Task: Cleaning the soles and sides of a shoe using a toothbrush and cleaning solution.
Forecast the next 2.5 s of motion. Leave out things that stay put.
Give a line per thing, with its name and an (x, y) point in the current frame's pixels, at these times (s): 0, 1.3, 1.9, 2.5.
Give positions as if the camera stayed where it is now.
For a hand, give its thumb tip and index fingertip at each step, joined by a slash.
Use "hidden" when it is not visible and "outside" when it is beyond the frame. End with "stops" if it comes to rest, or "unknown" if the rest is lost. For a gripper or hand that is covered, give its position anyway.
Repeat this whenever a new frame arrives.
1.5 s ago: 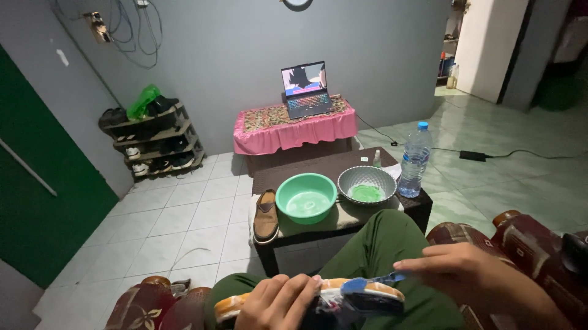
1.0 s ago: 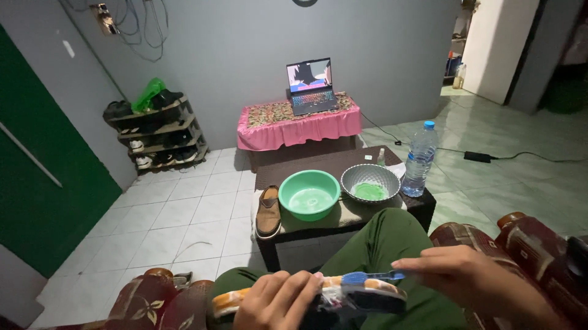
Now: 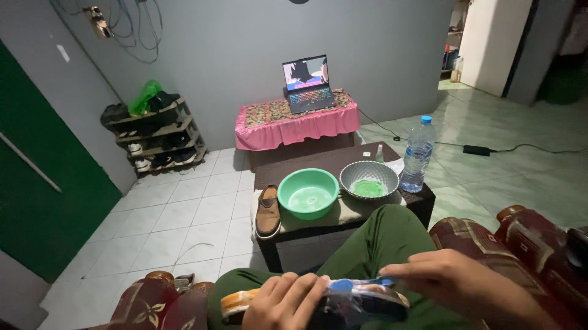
soapy brown shoe with orange sole: (326, 301) (300, 281) (310, 276) (319, 281)
blue toothbrush: (372, 283) (379, 262) (402, 249) (398, 271)
left hand: (324, 290)/(323, 279) (285, 279)/(289, 258) (271, 272)/(263, 250) (285, 272)/(282, 251)
right hand: (405, 284)/(382, 275) (404, 267)/(384, 255) (420, 254)/(399, 245) (400, 269)/(382, 267)

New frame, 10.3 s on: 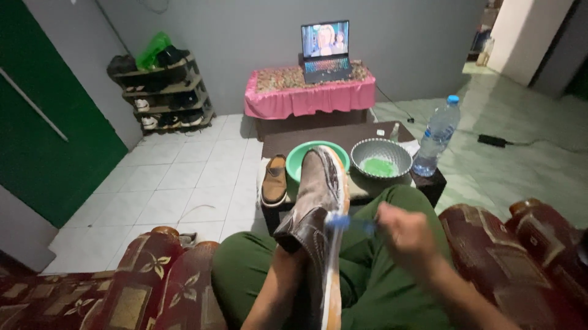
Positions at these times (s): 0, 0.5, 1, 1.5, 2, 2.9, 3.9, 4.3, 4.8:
soapy brown shoe with orange sole: hidden (320, 225) (319, 231) (321, 231) (324, 231) (328, 235) (317, 232) (322, 227) (331, 236)
blue toothbrush: (363, 225) (354, 244) (357, 256) (359, 250) (350, 271) (392, 211) (377, 244) (364, 241) (363, 255)
right hand: (384, 215)/(385, 238) (372, 225)/(378, 251) (373, 227)/(381, 257) (374, 230)/(384, 253) (365, 245)/(370, 259) (409, 201)/(399, 225) (394, 222)/(412, 246) (383, 225)/(385, 248) (383, 233)/(399, 253)

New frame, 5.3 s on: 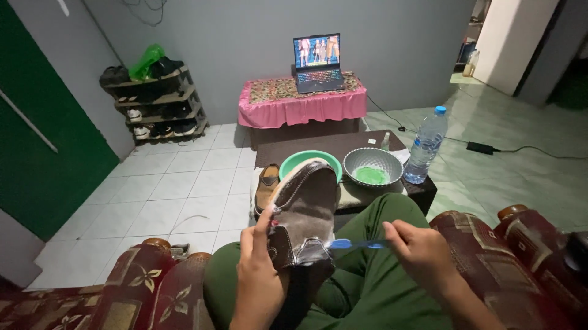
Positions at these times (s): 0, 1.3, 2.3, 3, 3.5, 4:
soapy brown shoe with orange sole: (303, 238) (330, 250) (286, 225) (299, 236) (319, 247) (326, 247)
blue toothbrush: (370, 244) (386, 220) (385, 238) (370, 242) (366, 246) (368, 253)
left hand: (287, 259)/(274, 208) (296, 245)/(324, 231) (279, 238)/(262, 213) (294, 247)/(291, 215) (314, 251)/(301, 220) (324, 253)/(298, 217)
right hand: (387, 230)/(402, 250) (360, 240)/(356, 257) (416, 248)/(397, 233) (399, 254)/(382, 237) (397, 259)/(378, 243) (398, 260)/(379, 247)

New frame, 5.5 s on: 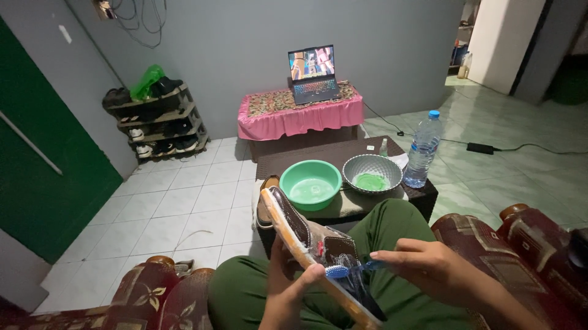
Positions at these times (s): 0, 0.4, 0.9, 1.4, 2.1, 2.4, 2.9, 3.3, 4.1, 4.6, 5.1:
soapy brown shoe with orange sole: (322, 255) (322, 255) (323, 255) (322, 255) (321, 255) (313, 250) (321, 255) (313, 257) (277, 238) (264, 235) (257, 234)
blue toothbrush: (367, 267) (368, 267) (367, 266) (367, 267) (367, 267) (365, 290) (362, 254) (367, 251) (371, 269) (373, 262) (370, 250)
left hand: (321, 264)/(290, 228) (322, 264)/(292, 226) (323, 264)/(292, 225) (322, 263)/(291, 226) (322, 262)/(291, 225) (311, 260)/(293, 230) (317, 263)/(295, 223) (305, 264)/(304, 237) (262, 248)/(259, 220) (245, 249)/(253, 231) (259, 253)/(231, 228)
right hand: (395, 268)/(374, 257) (394, 269)/(373, 256) (394, 269)/(373, 256) (393, 268)/(372, 255) (392, 271)/(370, 258) (397, 281)/(371, 276) (392, 265)/(371, 249) (395, 261)/(374, 246) (403, 268)/(379, 262) (403, 265)/(381, 254) (398, 256)/(380, 244)

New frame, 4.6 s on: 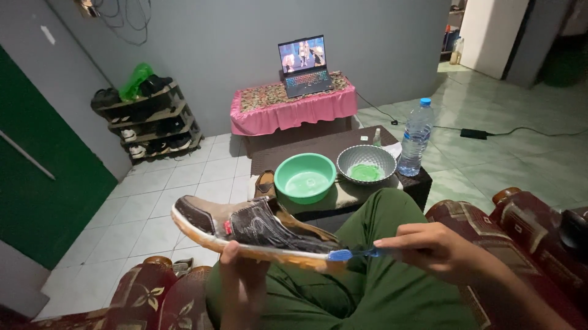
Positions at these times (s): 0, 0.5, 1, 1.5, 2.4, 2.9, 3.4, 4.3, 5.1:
soapy brown shoe with orange sole: (257, 231) (250, 231) (224, 237) (254, 241) (268, 232) (265, 234) (280, 237) (308, 246) (298, 238)
blue toothbrush: (367, 253) (364, 241) (356, 233) (344, 246) (355, 239) (364, 245) (379, 254) (370, 262) (371, 260)
left hand: (238, 246)/(246, 227) (252, 249)/(224, 225) (228, 256)/(216, 237) (266, 257)/(239, 237) (273, 246)/(237, 229) (269, 248)/(245, 227) (279, 250)/(259, 222) (310, 258)/(273, 223) (298, 252)/(273, 229)
right hand: (397, 254)/(375, 244) (391, 246)/(373, 235) (372, 249)/(363, 237) (362, 258)/(351, 246) (373, 251)/(364, 247) (378, 251)/(369, 248) (389, 258)/(387, 262) (382, 264)/(383, 268) (385, 261)/(391, 269)

